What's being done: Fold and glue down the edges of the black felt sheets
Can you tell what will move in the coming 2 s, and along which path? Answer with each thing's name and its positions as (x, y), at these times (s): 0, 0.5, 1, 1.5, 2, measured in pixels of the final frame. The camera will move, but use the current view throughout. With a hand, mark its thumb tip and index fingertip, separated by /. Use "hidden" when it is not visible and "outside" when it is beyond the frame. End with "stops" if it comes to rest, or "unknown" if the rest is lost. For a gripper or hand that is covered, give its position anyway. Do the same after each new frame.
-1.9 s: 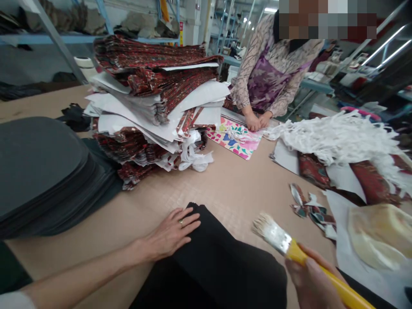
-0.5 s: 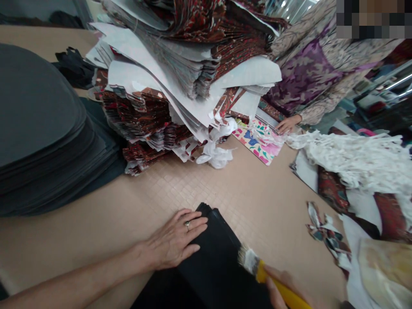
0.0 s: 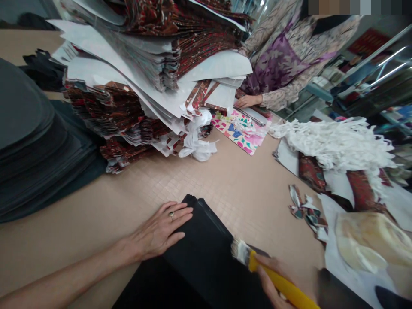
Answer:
yellow-handled glue brush: (265, 270) (284, 273) outside (299, 279) (361, 305)
right hand: (261, 268)/(258, 258) (271, 265)/(264, 256) outside/(351, 301) (287, 273)/(280, 262) (336, 288)/(328, 271)

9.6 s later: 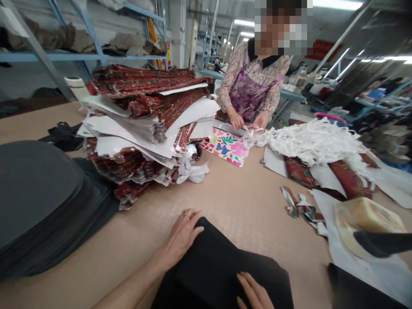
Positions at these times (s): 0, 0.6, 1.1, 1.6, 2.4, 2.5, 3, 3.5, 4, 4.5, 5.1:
black felt sheet with notched edge: (219, 270) (227, 268) (213, 262) (205, 253) (213, 255) (213, 259) (221, 265) (205, 252) (204, 248) (202, 249) (216, 263)
left hand: (201, 228)/(205, 216) (202, 227)/(205, 222) (206, 232)/(207, 218) (203, 232)/(208, 223) (204, 232)/(209, 218) (204, 248)/(208, 232) (210, 235)/(202, 238) (205, 223)/(203, 231) (203, 221)/(203, 229) (202, 220)/(203, 228) (199, 224)/(201, 228)

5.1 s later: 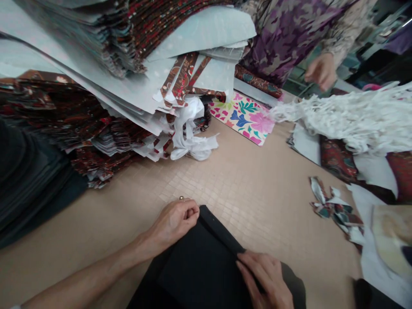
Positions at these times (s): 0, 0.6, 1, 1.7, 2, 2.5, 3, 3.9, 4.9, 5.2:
black felt sheet with notched edge: (212, 270) (219, 279) (220, 281) (221, 280) (221, 281) (224, 290) (218, 283) (240, 297) (244, 294) (245, 291)
left hand: (195, 214)/(196, 220) (196, 213)/(197, 218) (197, 214)/(198, 218) (200, 231)/(215, 226) (192, 240)/(216, 232) (214, 273)/(229, 247) (192, 243)/(204, 218) (245, 265)/(250, 269) (237, 272)/(252, 269) (235, 270)/(256, 267)
right hand: (243, 266)/(239, 259) (252, 274)/(242, 264) (254, 276)/(242, 264) (260, 288)/(242, 266) (261, 288)/(243, 266) (259, 287)/(243, 265) (260, 289)/(242, 266) (276, 281)/(270, 269) (293, 292)/(278, 282) (305, 303)/(286, 280)

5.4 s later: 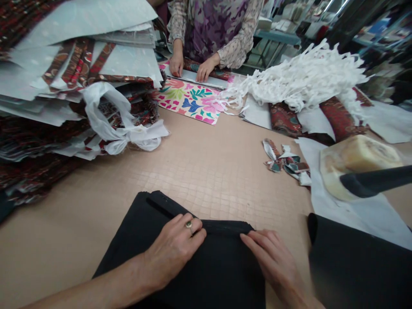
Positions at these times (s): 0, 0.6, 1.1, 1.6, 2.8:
left hand: (198, 237)/(207, 236) (204, 242)/(209, 240) (202, 247)/(216, 242) (224, 256)/(241, 240) (226, 255)/(252, 240)
right hand: (258, 249)/(241, 237) (263, 256)/(242, 243) (260, 254)/(241, 242) (265, 254)/(247, 241) (285, 259)/(263, 242)

